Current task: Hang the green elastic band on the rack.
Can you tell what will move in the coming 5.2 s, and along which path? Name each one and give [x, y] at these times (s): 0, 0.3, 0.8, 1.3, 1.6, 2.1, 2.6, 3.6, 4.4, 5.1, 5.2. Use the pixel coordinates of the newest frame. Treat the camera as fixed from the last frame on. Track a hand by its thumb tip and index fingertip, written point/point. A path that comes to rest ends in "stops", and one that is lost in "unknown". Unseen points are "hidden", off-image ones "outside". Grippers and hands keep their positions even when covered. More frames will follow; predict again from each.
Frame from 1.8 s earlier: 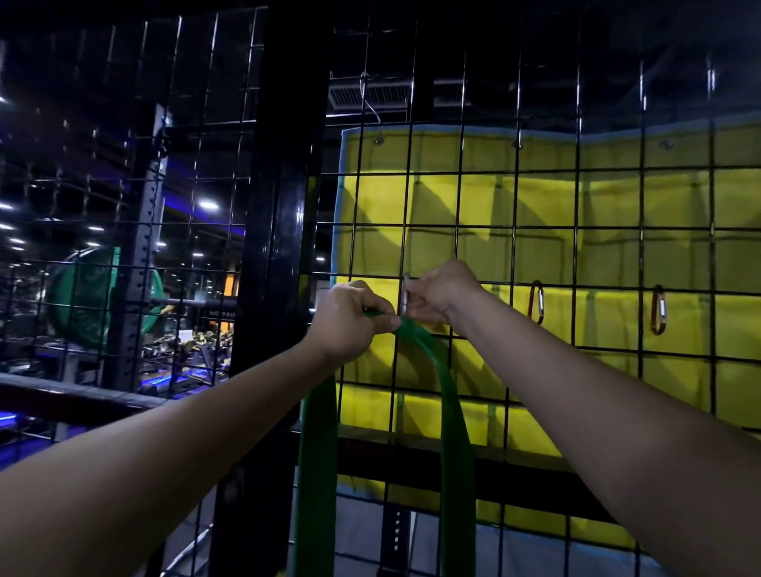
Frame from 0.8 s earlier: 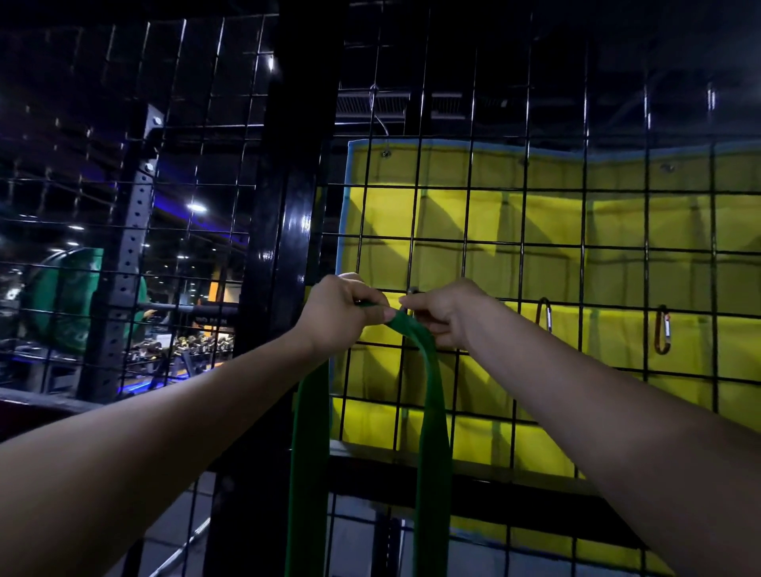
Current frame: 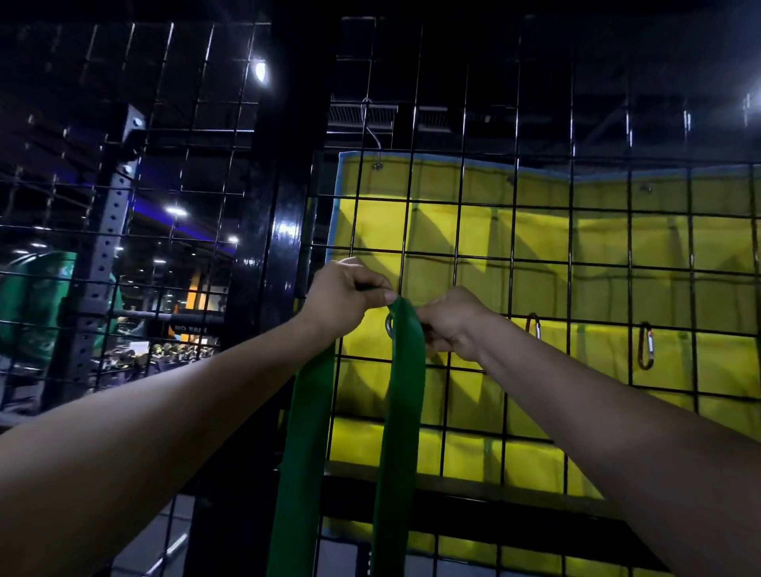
green elastic band: [404, 416] [407, 422] [414, 428] [430, 431] [444, 449] [445, 462] [440, 459] [445, 452] [444, 461] [443, 488] [445, 517]
silver carabiner: [391, 324] [390, 324] [392, 333] [402, 329] [407, 334] [404, 330] [404, 328] [404, 328] [408, 324] [403, 330] [403, 330]
left hand: [394, 293]/[395, 288] [393, 297]/[393, 292] [390, 308]/[382, 304] [393, 319]/[389, 320] [401, 328]/[396, 328] [399, 335]/[391, 339] [396, 331]/[398, 337] [406, 328]/[400, 341] [408, 337]/[403, 330] [392, 389]/[381, 331] [384, 415]/[373, 351]
right hand: [395, 312]/[405, 321] [393, 312]/[405, 320] [416, 320]/[412, 323] [409, 318]/[410, 326] [402, 312]/[411, 340] [410, 341]/[409, 343] [405, 323]/[400, 334] [405, 321]/[402, 328] [399, 315]/[412, 320] [411, 394]/[422, 353] [420, 418]/[436, 365]

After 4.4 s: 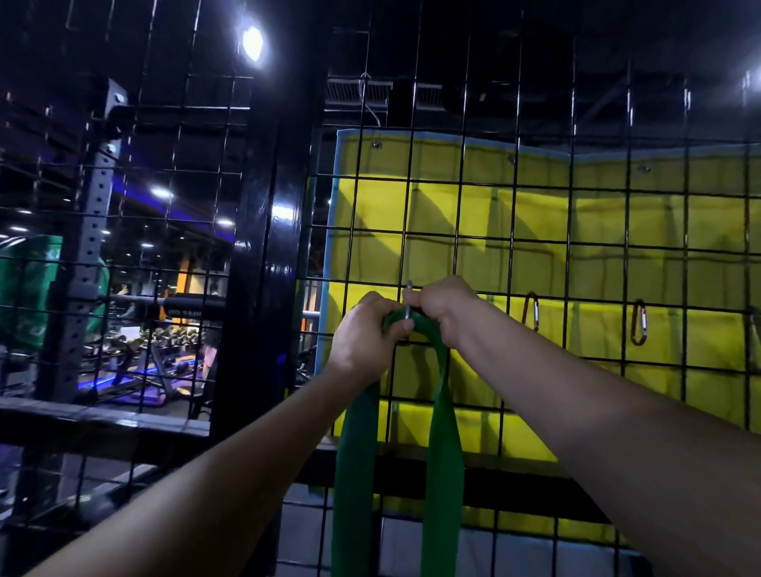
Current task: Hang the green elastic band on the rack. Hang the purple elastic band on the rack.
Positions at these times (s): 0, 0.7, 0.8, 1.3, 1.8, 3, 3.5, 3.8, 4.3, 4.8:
green elastic band: [444, 434] [444, 457] [445, 481] [334, 569] outside outside [366, 574] stops
left hand: [409, 316]/[404, 309] [394, 367]/[382, 310] [387, 392]/[375, 330] [364, 433]/[383, 365] outside outside outside unknown
right hand: [400, 295]/[413, 300] [413, 371]/[423, 332] [421, 394]/[437, 343] [439, 441]/[446, 363] outside/[466, 545] outside outside unknown

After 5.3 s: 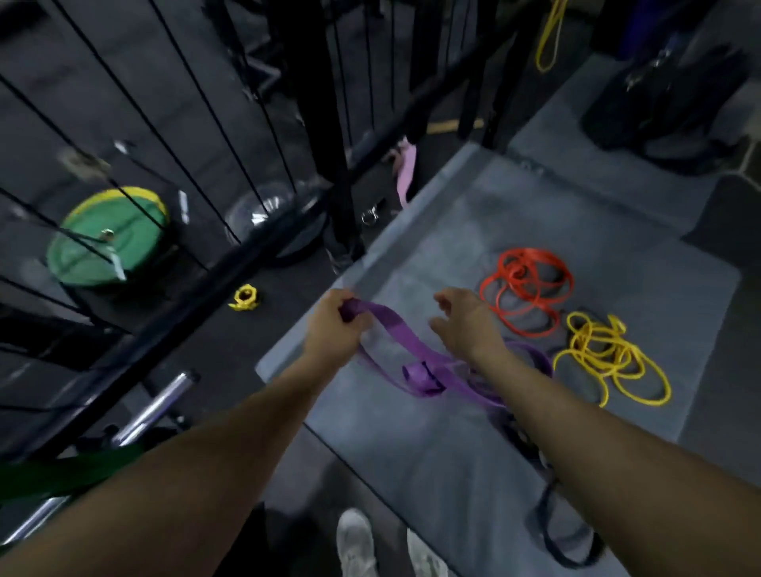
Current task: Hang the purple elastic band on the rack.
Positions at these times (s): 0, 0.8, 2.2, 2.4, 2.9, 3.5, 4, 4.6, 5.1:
purple elastic band: [428, 363] [36, 6] hidden hidden hidden hidden hidden hidden hidden

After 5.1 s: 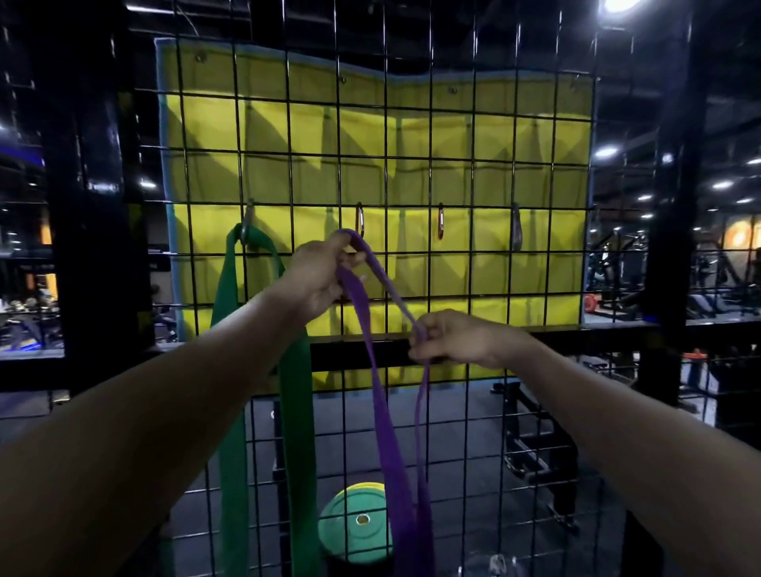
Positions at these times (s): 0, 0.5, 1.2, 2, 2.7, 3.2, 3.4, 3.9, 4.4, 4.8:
purple elastic band: [386, 422] [410, 383] [366, 350] [360, 327] [355, 322] [355, 318] [355, 321] [364, 329] [311, 339] [310, 337]
left hand: [354, 237]/[362, 243] [393, 254]/[394, 263] [346, 227]/[355, 238] [343, 218]/[349, 222] [340, 193]/[350, 196] [342, 195]/[344, 207] [339, 205]/[340, 212] [353, 218]/[350, 231] [342, 223]/[352, 226] [340, 223]/[352, 226]
right hand: [408, 357]/[409, 349] [381, 242]/[377, 251] [363, 219]/[366, 226] [352, 208]/[362, 215] [349, 212]/[355, 216] [346, 223]/[355, 221] [357, 223]/[357, 218] [353, 218]/[353, 219] [359, 227]/[348, 220] [356, 226]/[350, 222]

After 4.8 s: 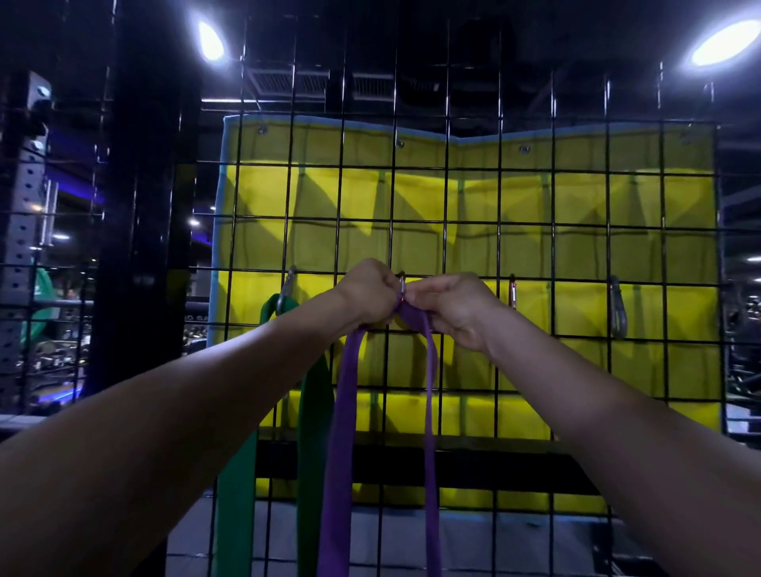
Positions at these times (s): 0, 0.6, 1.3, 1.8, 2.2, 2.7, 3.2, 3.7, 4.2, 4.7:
purple elastic band: [342, 434] [393, 425] [383, 419] [370, 419] [371, 423] [360, 424] [356, 420] [354, 422] [366, 408] [367, 416]
left hand: [388, 296]/[402, 300] [408, 280]/[398, 297] [399, 293]/[403, 298] [390, 288]/[390, 297] [399, 294]/[380, 299] [395, 298]/[386, 306] [392, 299]/[390, 305] [391, 303]/[386, 306] [403, 295]/[397, 296] [394, 302]/[391, 303]
right hand: [406, 300]/[400, 295] [410, 303]/[405, 308] [396, 283]/[398, 289] [390, 287]/[394, 290] [394, 288]/[396, 287] [391, 288]/[394, 288] [390, 285]/[398, 297] [389, 280]/[393, 297] stops

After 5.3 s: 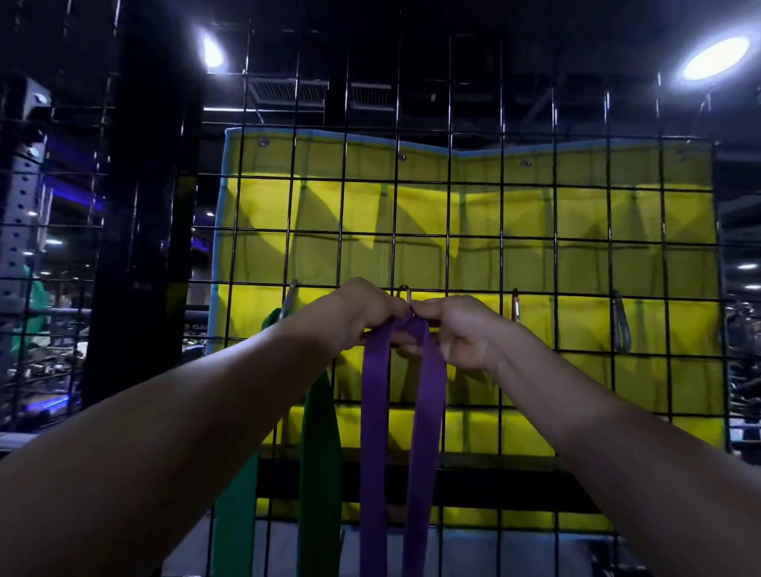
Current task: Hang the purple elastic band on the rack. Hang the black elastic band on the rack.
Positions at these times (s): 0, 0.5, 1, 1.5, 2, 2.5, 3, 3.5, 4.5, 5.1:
purple elastic band: [375, 440] [376, 451] [379, 467] [377, 475] [380, 492] [382, 494] [457, 571] outside outside outside
red carabiner: [408, 301] [407, 303] [405, 303] [406, 302] [401, 303] [420, 305] [422, 308] [422, 308] hidden hidden
left hand: [406, 313]/[404, 313] [404, 309]/[408, 311] [394, 313]/[407, 313] [408, 301]/[412, 307] [405, 308]/[406, 315] [410, 313]/[417, 309] [412, 456]/[401, 394] outside outside unknown
right hand: [406, 307]/[399, 313] [410, 316]/[398, 315] [415, 321]/[394, 325] [411, 330]/[401, 328] [412, 331]/[402, 317] [430, 328]/[421, 319] [433, 458]/[441, 409] outside outside unknown

